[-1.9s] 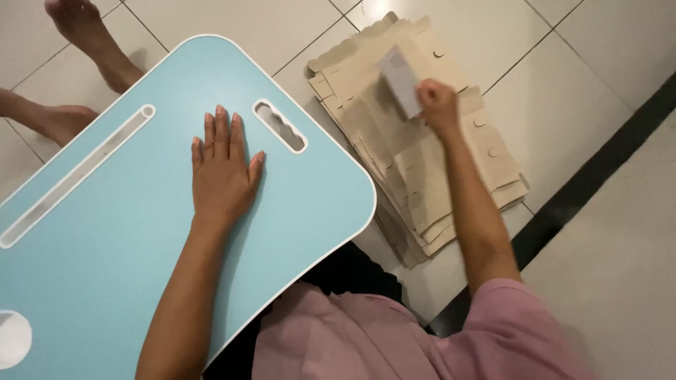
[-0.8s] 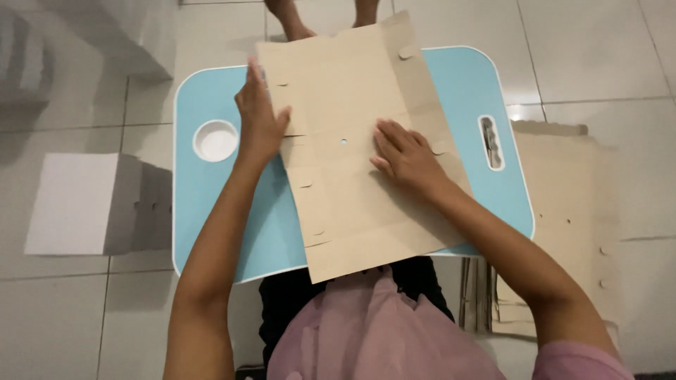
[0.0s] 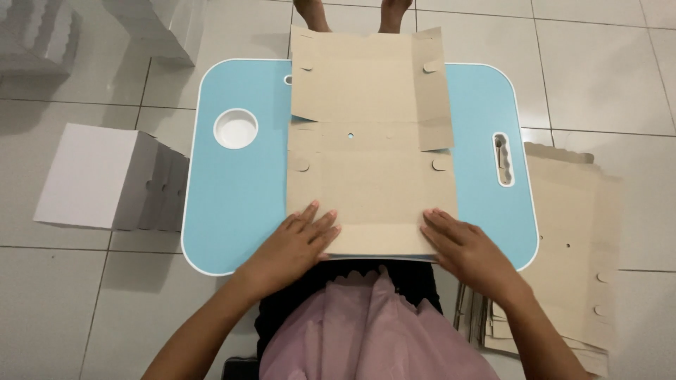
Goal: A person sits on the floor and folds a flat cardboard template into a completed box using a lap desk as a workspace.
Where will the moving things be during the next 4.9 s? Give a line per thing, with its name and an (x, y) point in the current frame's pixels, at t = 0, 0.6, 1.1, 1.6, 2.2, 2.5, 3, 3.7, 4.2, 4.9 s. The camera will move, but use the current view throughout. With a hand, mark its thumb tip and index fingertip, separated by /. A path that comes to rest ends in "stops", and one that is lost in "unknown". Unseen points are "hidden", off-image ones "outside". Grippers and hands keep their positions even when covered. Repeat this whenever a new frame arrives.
left hand: (328, 256)/(337, 228) (362, 242)/(368, 202) (318, 282)/(323, 214) (294, 196)/(291, 168) (361, 175)/(368, 150) (374, 183)/(377, 151) (375, 182)/(378, 150) (358, 133)/(348, 104) (372, 132)/(368, 102) (361, 147)/(348, 114)
right hand: (436, 253)/(418, 223) (413, 193)/(413, 183) (412, 270)/(424, 210) (467, 192)/(473, 170) (425, 140)/(432, 114) (386, 113)/(385, 88) (380, 100)/(385, 93) (361, 127)/(367, 103) (380, 121)/(385, 98) (406, 113)/(417, 91)

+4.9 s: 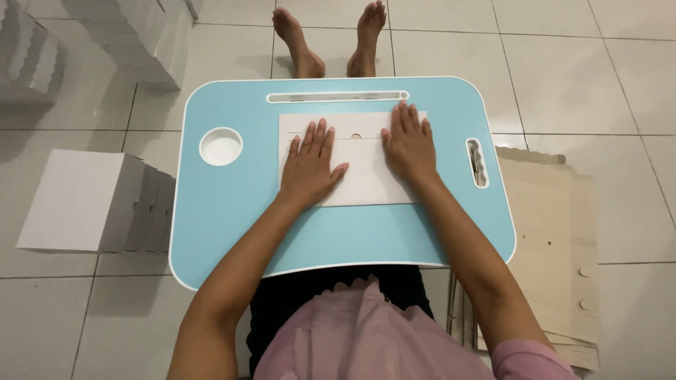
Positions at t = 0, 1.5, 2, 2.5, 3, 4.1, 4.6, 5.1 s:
brown and white cardboard box template: (356, 158) (359, 164) (343, 155) (343, 151) (357, 155) stops
left hand: (345, 162)/(331, 131) (311, 212)/(314, 207) (328, 230)/(326, 204) (281, 224)/(286, 206) (315, 235)/(320, 249) (374, 277)/(391, 225) (267, 188)/(271, 155) (333, 164)/(322, 134)
right hand: (385, 129)/(396, 109) (422, 217)/(416, 211) (362, 238)/(354, 210) (420, 209)/(411, 199) (416, 229)/(420, 210) (423, 140)/(417, 122) (386, 153)/(393, 131) (384, 158)/(391, 135)

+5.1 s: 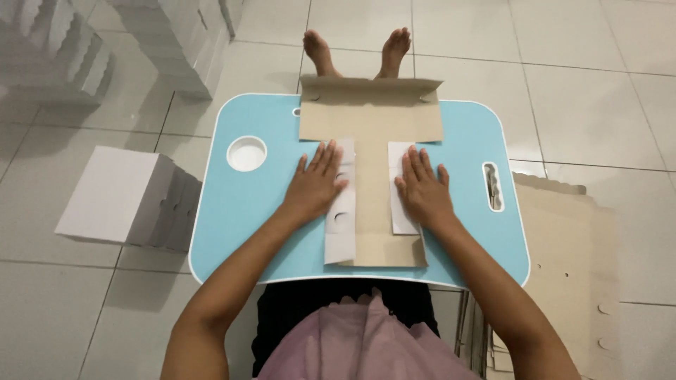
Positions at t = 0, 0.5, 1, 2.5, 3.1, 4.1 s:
brown and white cardboard box template: (371, 169) (373, 180) (375, 181) (372, 189) (377, 191) (365, 171)
left hand: (347, 180)/(338, 151) (392, 184)/(393, 162) (396, 195)/(398, 171) (319, 109)/(322, 84) (358, 119)/(352, 98) (346, 196)/(336, 167)
right hand: (397, 177)/(405, 156) (437, 147)/(433, 141) (439, 107)/(446, 92) (378, 117)/(397, 99) (404, 119)/(399, 106) (409, 161)/(411, 139)

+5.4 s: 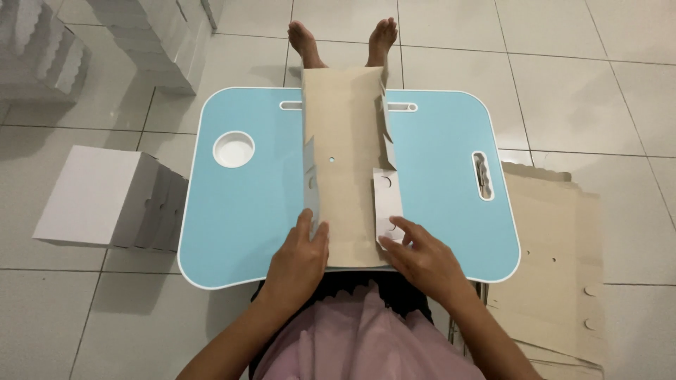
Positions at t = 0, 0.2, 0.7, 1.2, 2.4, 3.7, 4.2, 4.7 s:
brown and white cardboard box template: (349, 167) (346, 166) (341, 165) (337, 161) (333, 142) (339, 138) (361, 142) (367, 141)
left hand: (323, 237)/(323, 223) (309, 223)/(304, 220) (302, 223)/(300, 226) (289, 223)/(289, 224) (371, 216)/(373, 200) (383, 218)/(385, 205) (310, 190)/(311, 171) (330, 210)/(321, 178)
right hand: (388, 248)/(382, 239) (380, 244)/(383, 221) (379, 228)/(366, 218) (419, 209)/(420, 202) (394, 208)/(392, 193) (386, 201)/(385, 187) (422, 185)/(420, 185) (345, 225)/(346, 216)

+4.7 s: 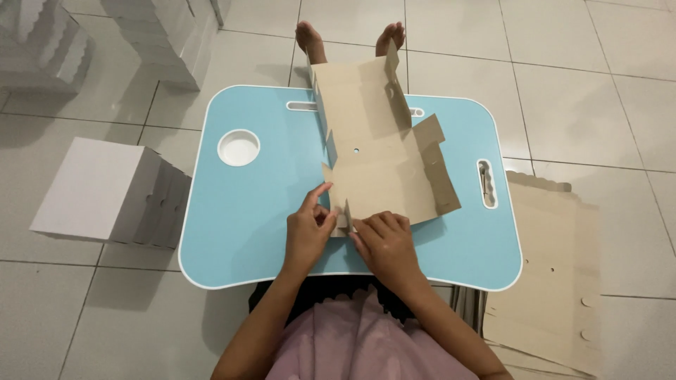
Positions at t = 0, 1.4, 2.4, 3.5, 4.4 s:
brown and white cardboard box template: (375, 148) (381, 141) (364, 138) (348, 135) (348, 148)
left hand: (335, 215)/(328, 183) (351, 211)/(328, 178) (318, 193)/(310, 156) (381, 134)/(384, 121) (382, 169)/(387, 159)
right hand: (350, 231)/(351, 222) (363, 215)/(361, 204) (382, 177)/(382, 175) (410, 153)/(407, 163) (400, 166)/(399, 174)

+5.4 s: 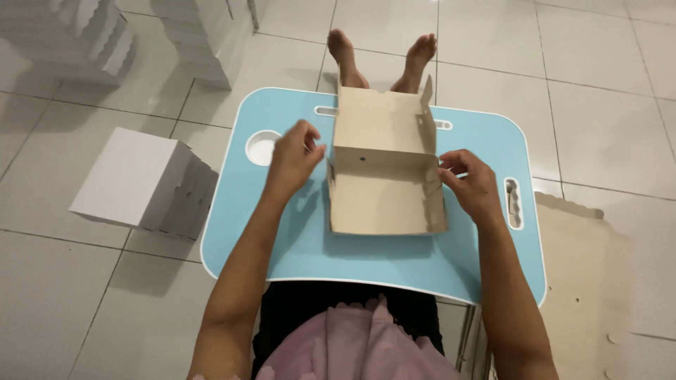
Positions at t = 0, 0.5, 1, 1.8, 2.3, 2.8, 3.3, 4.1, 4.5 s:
brown and white cardboard box template: (384, 160) (386, 153) (393, 154) (396, 155) (389, 161) (394, 161) (396, 152) (381, 150) (378, 144)
left hand: (322, 151)/(316, 139) (332, 166)/(326, 151) (346, 168)/(338, 151) (347, 161)/(337, 153) (314, 137)/(317, 138) (350, 124)/(342, 122) (353, 118)/(347, 124) (454, 164)/(426, 120) (455, 164)/(437, 121)
right hand: (437, 174)/(441, 159) (350, 162)/(344, 158) (361, 173)/(353, 151) (353, 178)/(350, 165) (391, 153)/(380, 149) (435, 118)/(432, 126) (439, 139)/(471, 109) (402, 156)/(459, 120) (424, 150)/(440, 125)

